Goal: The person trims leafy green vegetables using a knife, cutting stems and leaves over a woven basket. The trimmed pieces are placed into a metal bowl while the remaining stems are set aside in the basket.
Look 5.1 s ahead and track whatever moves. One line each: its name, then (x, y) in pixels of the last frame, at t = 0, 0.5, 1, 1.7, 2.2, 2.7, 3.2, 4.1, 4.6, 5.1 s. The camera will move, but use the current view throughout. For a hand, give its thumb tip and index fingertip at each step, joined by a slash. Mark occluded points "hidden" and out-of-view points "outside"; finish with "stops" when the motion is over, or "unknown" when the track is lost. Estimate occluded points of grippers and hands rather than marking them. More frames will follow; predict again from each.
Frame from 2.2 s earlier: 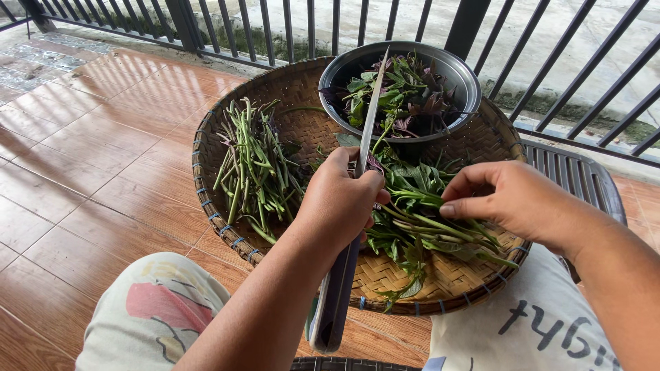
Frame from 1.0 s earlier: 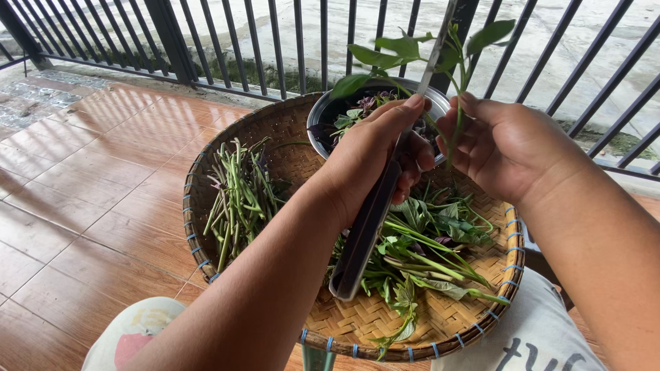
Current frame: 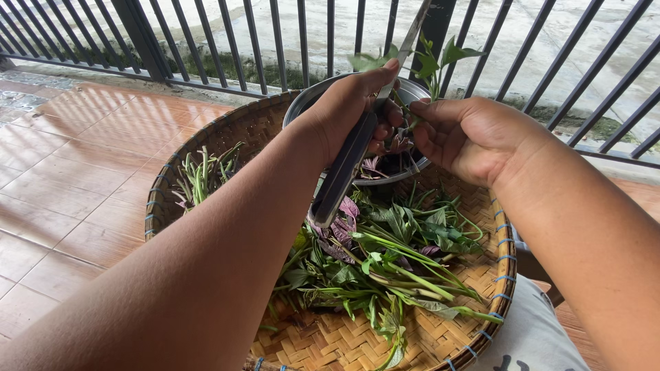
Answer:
dark-handled kitchen knife: (373, 108) (371, 107) (361, 106) (293, 118) (253, 130) (273, 114) (291, 120) (306, 113) (305, 93) (329, 98)
green sprig with broad leaves: (428, 88) (411, 81) (429, 85) (366, 80) (285, 104) (314, 102) (336, 93) (373, 84) (373, 79) (385, 81)
left hand: (392, 64)/(395, 94) (394, 67)/(392, 77) (377, 68)/(375, 86) (300, 62)/(306, 81) (250, 67)/(279, 93) (280, 51)/(301, 82) (312, 66)/(331, 64) (330, 48)/(336, 102) (323, 23)/(339, 75) (355, 62)/(359, 50)
right hand: (423, 105)/(416, 107) (413, 105)/(412, 106) (425, 108)/(425, 112) (375, 100)/(370, 106) (321, 121)/(323, 112) (353, 112)/(337, 115) (366, 104)/(353, 102) (401, 89)/(396, 88) (401, 81)/(389, 87) (410, 86)/(399, 89)

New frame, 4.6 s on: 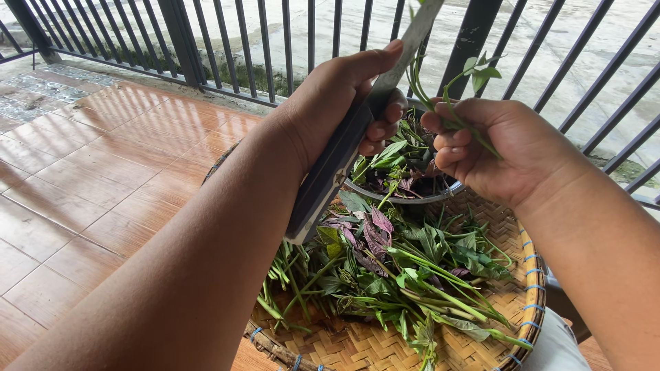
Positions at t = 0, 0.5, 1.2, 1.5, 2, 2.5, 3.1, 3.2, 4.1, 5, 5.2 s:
dark-handled kitchen knife: (368, 105) (384, 113) (422, 129) (408, 126) (373, 108) (246, 158) (192, 195) (196, 198) (314, 236) (375, 261) (381, 260)
green sprig with broad leaves: (438, 98) (445, 101) (474, 124) (484, 128) (451, 115) (322, 140) (194, 190) stops
green sprig with curved stem: hidden hidden hidden hidden hidden hidden hidden hidden hidden (474, 195) (486, 169)
left hand: (397, 45)/(400, 92) (417, 82)/(414, 72) (450, 96)/(441, 122) (429, 98)/(426, 115) (391, 64)/(390, 77) (247, 117)/(258, 140) (191, 163)/(209, 176) (192, 168)/(209, 181) (325, 192)/(333, 209) (388, 222)/(394, 217) (397, 223)/(396, 210)
right hand: (453, 103)/(440, 108) (459, 109)/(447, 111) (475, 129)/(469, 128) (492, 133)/(482, 132) (458, 122)/(449, 118) (334, 146)/(325, 141) (248, 170)/(246, 164) (251, 172)/(245, 167) (417, 197)/(404, 194) (501, 211)/(486, 209) (506, 193)/(491, 193)

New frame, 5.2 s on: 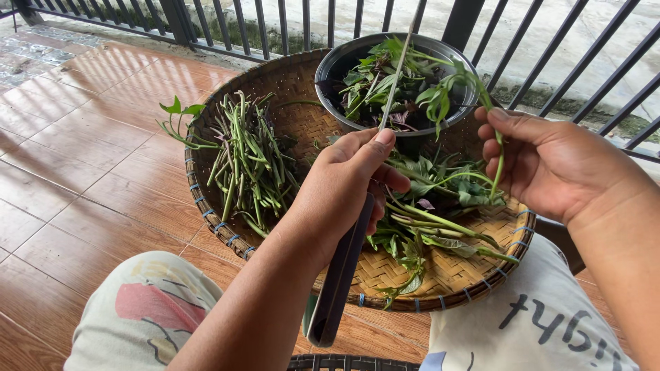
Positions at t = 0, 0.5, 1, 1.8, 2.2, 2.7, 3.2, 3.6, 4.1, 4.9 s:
dark-handled kitchen knife: (371, 177) (428, 161) (425, 121) (414, 95) (421, 95) (411, 68) (415, 77) (405, 65) (415, 57) (411, 47)
green sprig with curved stem: (478, 91) (524, 57) (493, 38) (449, 37) (449, 53) (451, 62) (446, 62) (450, 60) (454, 57) (452, 47)
left hand: (386, 133)/(387, 132) (458, 97)/(475, 125) (446, 46)/(466, 95) (440, 36)/(442, 46) (449, 52)/(434, 67) (437, 16)/(443, 57) (438, 36)/(430, 56) (426, 17)/(429, 52) (435, 14)/(433, 40) outside/(429, 21)
right hand: (497, 114)/(483, 118) (549, 23)/(529, 25) (513, 29)/(495, 41) (459, 48)/(447, 48) (455, 70)/(445, 66) (458, 59)/(455, 42) (456, 62)/(451, 46) (457, 55)/(450, 38) (461, 54)/(454, 35) (467, 46)/(453, 48)

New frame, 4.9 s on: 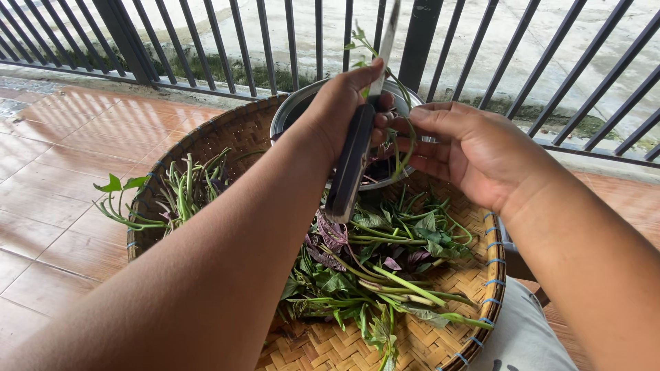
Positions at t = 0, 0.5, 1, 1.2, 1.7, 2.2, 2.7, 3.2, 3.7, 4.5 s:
dark-handled kitchen knife: (368, 105) (375, 111) (374, 110) (375, 109) (363, 109) (370, 113) (369, 120) (354, 103) (272, 147) (145, 228)
green sprig with curved stem: (407, 108) (421, 128) (422, 131) (423, 130) (433, 132) (430, 134) (432, 138) (417, 117) (313, 123) (160, 205)
left hand: (381, 61)/(383, 78) (390, 66)/(393, 98) (392, 70)/(384, 85) (391, 69)/(382, 87) (377, 63)/(381, 82) (388, 72)/(387, 97) (382, 88)/(381, 113) (365, 59)/(387, 97) (273, 93)/(287, 129) (130, 185)/(162, 205)
right hand: (421, 113)/(408, 113) (423, 107)/(411, 92) (419, 105)/(407, 91) (420, 104)/(406, 91) (431, 108)/(417, 94) (423, 109)/(412, 95) (421, 114)/(409, 105) (431, 103)/(420, 84) (322, 101)/(313, 84) (168, 182)/(159, 169)

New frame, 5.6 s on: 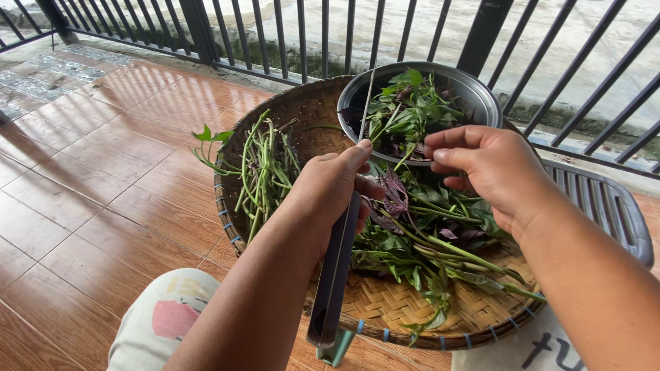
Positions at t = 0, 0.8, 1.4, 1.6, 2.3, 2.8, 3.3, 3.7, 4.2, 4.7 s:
dark-handled kitchen knife: (353, 191) (380, 200) (405, 161) (419, 134) (432, 103) (434, 97) (440, 90) (419, 84) (447, 66) (463, 73)
purple-leaved sprig: hidden (433, 183) (471, 76) (475, 60) (484, 60) (485, 64) (491, 64) (495, 62) (485, 52) (493, 51)
left hand: (365, 144)/(370, 168) (395, 158)/(397, 185) (422, 109)/(427, 134) (441, 86)/(443, 111) (458, 65)/(454, 74) (463, 60)/(444, 80) (465, 51)/(458, 80) (437, 49)/(428, 64) (472, 19)/(471, 43) (497, 24)/(483, 65)
right hand: (440, 153)/(430, 146) (454, 198)/(457, 190) (495, 112)/(490, 118) (495, 99)/(491, 108) (491, 93)/(487, 97) (489, 92)/(481, 100) (493, 93)/(485, 98) (492, 97)/(490, 101) (488, 90)/(482, 91) (497, 65)/(492, 65)

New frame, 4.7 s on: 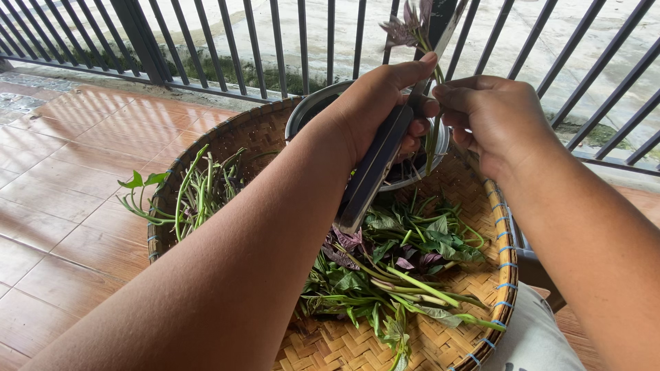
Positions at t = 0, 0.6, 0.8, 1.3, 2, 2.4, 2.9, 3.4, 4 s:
dark-handled kitchen knife: (409, 105) (402, 107) (398, 109) (396, 124) (378, 113) (392, 108) (384, 122) (363, 122) (266, 178)
purple-leaved sprig: (437, 80) (433, 88) (431, 98) (421, 124) (430, 133) (431, 135) (430, 147) (409, 125) (273, 124)
left hand: (436, 56)/(429, 95) (424, 60)/(423, 106) (417, 65)/(417, 83) (418, 89)/(410, 121) (392, 75)/(387, 97) (415, 69)/(413, 104) (399, 92)/(393, 115) (375, 78)/(375, 107) (287, 146)/(285, 156)
right hand: (443, 95)/(438, 93) (449, 89)/(442, 91) (443, 88)/(441, 92) (423, 118)/(428, 114) (428, 125)/(432, 125) (417, 120)/(425, 120) (415, 131)/(417, 125) (418, 104)/(419, 97) (283, 132)/(282, 127)

